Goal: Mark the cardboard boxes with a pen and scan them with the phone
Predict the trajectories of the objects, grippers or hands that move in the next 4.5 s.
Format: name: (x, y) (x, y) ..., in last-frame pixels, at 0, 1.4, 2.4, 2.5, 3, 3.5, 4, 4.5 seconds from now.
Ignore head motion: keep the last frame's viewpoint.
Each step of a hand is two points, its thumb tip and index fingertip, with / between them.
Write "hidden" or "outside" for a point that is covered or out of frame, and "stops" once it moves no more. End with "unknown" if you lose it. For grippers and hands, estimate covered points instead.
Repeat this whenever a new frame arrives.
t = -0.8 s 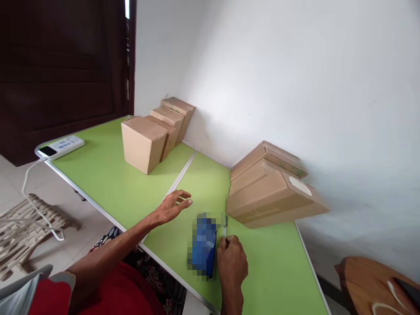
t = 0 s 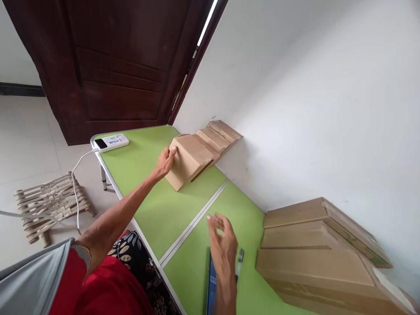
cardboard box with torn corner: (188, 161) (205, 218) (196, 233) (192, 240) (190, 244) (185, 238) (181, 225) (185, 236)
right hand: (212, 215)/(214, 214) (209, 270)/(251, 237) (203, 271)/(213, 255) (216, 273)/(216, 257) (221, 248)/(213, 240) (217, 240)/(209, 242) (213, 229)/(202, 233) (223, 230)/(211, 239)

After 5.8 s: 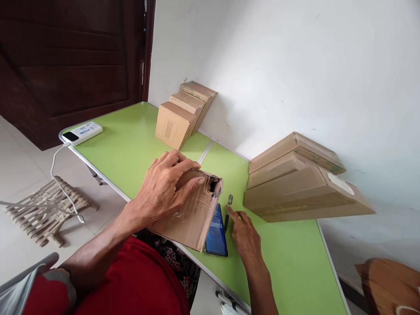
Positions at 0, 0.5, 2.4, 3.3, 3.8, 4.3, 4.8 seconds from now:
black and clear pen: (228, 214) (238, 219) (266, 230) (252, 235) (291, 234) (232, 217) (233, 224)
right hand: (241, 223)/(228, 209) (247, 222)/(241, 220) (308, 246)/(271, 228) (247, 214)/(241, 212) (290, 220)/(279, 222) (233, 219)/(235, 229) (207, 234)/(222, 235)

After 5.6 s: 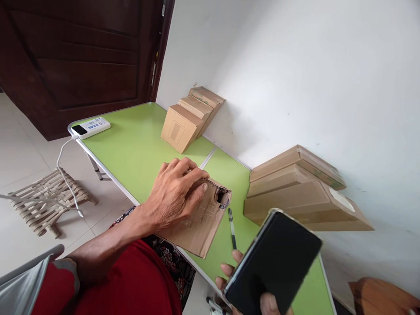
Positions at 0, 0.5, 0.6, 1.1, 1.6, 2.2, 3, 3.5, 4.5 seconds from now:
smartphone: hidden hidden hidden (245, 241) (218, 225) (210, 223) (199, 220) stops
cardboard box with torn corner: (198, 219) (188, 219) (187, 219) (198, 215) (201, 212) (192, 205) (190, 187) (275, 228) (288, 225)
left hand: (202, 182)/(209, 180) (205, 184)/(211, 181) (205, 184)/(211, 181) (201, 180)/(209, 179) (200, 178)/(208, 174) (195, 172)/(202, 170) (184, 156)/(180, 152) (247, 258)/(257, 196) (210, 132)/(192, 112)

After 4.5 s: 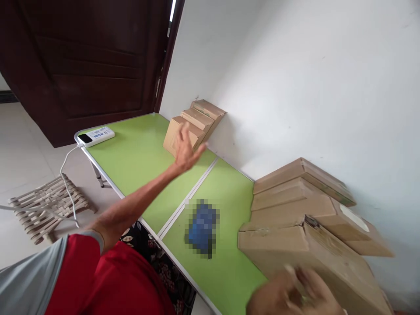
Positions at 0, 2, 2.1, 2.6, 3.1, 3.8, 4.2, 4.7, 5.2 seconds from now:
black and clear pen: hidden hidden hidden hidden hidden hidden hidden (213, 238) (231, 231)
flat cardboard box with round hole: (178, 136) (217, 206) (217, 203) (198, 191) (175, 201) (175, 210) (167, 208) (166, 204) (178, 216)
left hand: (210, 144)/(192, 124) (192, 192)/(192, 159) (188, 192)/(191, 160) (179, 183)/(174, 172) (172, 182)/(169, 162) (171, 192)/(168, 172) (162, 183)/(161, 166) (159, 190)/(157, 175) (172, 205)/(169, 179)

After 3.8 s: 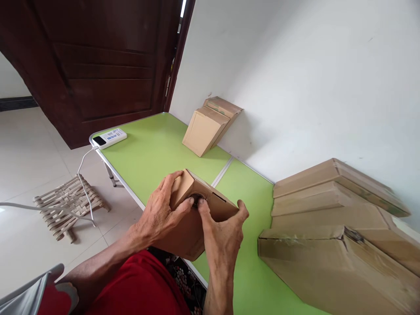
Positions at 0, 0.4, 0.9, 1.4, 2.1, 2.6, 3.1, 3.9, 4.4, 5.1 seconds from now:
black and clear pen: hidden hidden (232, 246) (263, 247) (246, 245) (273, 247) (243, 206) hidden hidden (201, 202)
smartphone: (223, 248) (223, 248) (223, 248) (223, 248) (223, 248) (223, 248) (223, 248) (217, 226) (221, 242) (248, 260)
flat cardboard box with round hole: (194, 217) (184, 213) (182, 208) (196, 222) (200, 231) (199, 231) (176, 198) (173, 188) (183, 197) (277, 260)
left hand: (188, 197)/(184, 175) (177, 186)/(175, 168) (174, 193)/(169, 176) (188, 210)/(183, 181) (194, 222)/(191, 186) (195, 222)/(192, 186) (165, 189)/(163, 169) (161, 184)/(160, 169) (169, 190)/(167, 176) (221, 237)/(222, 210)
right hand: (203, 197)/(240, 199) (211, 200)/(246, 205) (230, 251)/(232, 258) (234, 217)/(237, 216) (222, 218)/(214, 212) (245, 217)/(239, 217) (227, 200)/(224, 214) (208, 225)/(228, 233) (215, 243)/(218, 244) (231, 267)/(234, 238)

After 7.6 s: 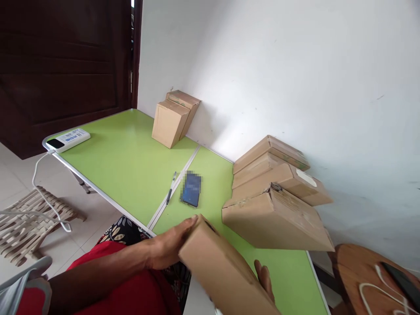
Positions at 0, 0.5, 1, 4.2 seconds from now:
flat cardboard box with round hole: (226, 273) (281, 245) (257, 231) (257, 231)
taped cardboard box with crushed corner: (170, 123) (170, 123) (170, 123) (149, 249)
left hand: (201, 216)/(214, 227) (246, 231)/(233, 226) (174, 138)/(168, 137) (126, 204)/(151, 201)
right hand: (242, 273)/(255, 255) (273, 256)/(280, 249) (205, 218)/(205, 219) unknown

